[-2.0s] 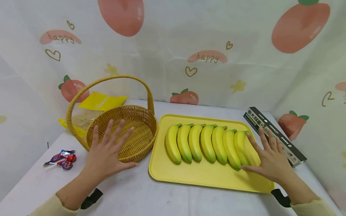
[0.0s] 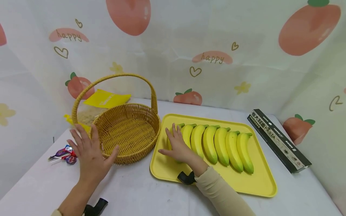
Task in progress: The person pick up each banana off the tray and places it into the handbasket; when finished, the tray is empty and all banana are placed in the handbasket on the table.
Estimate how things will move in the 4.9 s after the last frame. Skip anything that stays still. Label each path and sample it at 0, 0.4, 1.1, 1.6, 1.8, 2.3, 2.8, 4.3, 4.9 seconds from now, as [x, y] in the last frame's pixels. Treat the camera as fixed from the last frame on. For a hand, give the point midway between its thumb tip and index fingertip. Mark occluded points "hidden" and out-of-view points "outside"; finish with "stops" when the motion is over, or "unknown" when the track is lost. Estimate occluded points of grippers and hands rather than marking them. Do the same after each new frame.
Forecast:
yellow banana: [169, 143] [169, 143] [169, 143] [169, 143] [170, 139] [169, 139] [168, 139] [137, 127] [118, 128]
left hand: [102, 136] [83, 127] [94, 134] [95, 146] [95, 146] [95, 148] [98, 144] stops
right hand: [161, 139] [162, 140] [164, 141] [164, 141] [165, 139] [165, 140] [165, 139] [138, 133] [117, 133]

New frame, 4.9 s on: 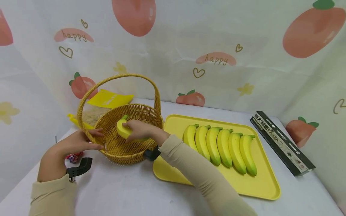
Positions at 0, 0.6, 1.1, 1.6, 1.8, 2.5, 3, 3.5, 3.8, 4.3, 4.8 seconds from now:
yellow banana: [123, 128] [114, 133] [112, 140] stops
yellow banana: [189, 140] [189, 140] [189, 140] [189, 140] [189, 140] [189, 140] [189, 140] [189, 140] [187, 139] [179, 139] [176, 134]
right hand: [121, 133] [111, 135] [109, 139] [111, 144] [112, 137] [152, 122] [176, 130] [185, 134] [183, 137] [176, 143] [176, 137]

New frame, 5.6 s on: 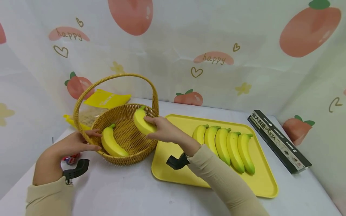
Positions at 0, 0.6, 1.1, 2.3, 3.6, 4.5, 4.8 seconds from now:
yellow banana: [141, 122] [120, 129] [120, 138] stops
yellow banana: [199, 136] [199, 136] [199, 136] [199, 136] [195, 140] [188, 137] [188, 132]
right hand: [142, 127] [117, 131] [117, 138] [161, 124] [193, 137] [189, 140] [188, 137]

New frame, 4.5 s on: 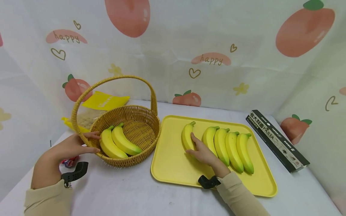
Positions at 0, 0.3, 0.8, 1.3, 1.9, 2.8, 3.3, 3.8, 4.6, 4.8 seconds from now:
yellow banana: [187, 138] [187, 132] [168, 128] [137, 129] [130, 131] [132, 136] stops
right hand: [188, 141] [187, 137] [171, 133] [141, 132] [128, 136] [145, 127] [184, 131] [207, 133] [203, 141] [202, 142]

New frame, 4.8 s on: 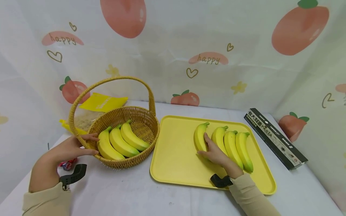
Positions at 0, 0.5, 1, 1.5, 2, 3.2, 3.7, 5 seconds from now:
yellow banana: [200, 139] [199, 138] [193, 134] [165, 131] [126, 131] [99, 143] stops
right hand: [201, 142] [200, 142] [195, 138] [168, 137] [128, 136] [101, 150] [134, 142] [217, 136]

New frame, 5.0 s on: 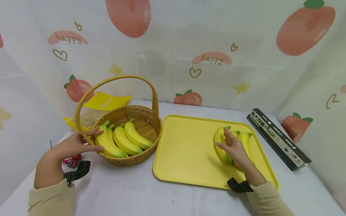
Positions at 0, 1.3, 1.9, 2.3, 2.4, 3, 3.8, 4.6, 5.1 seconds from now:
yellow banana: [220, 145] [210, 140] [209, 139] [191, 130] [185, 129] [150, 127] [118, 137] stops
right hand: [220, 136] [212, 146] [212, 144] [197, 137] [191, 136] [156, 134] [119, 138] [122, 135] [162, 133]

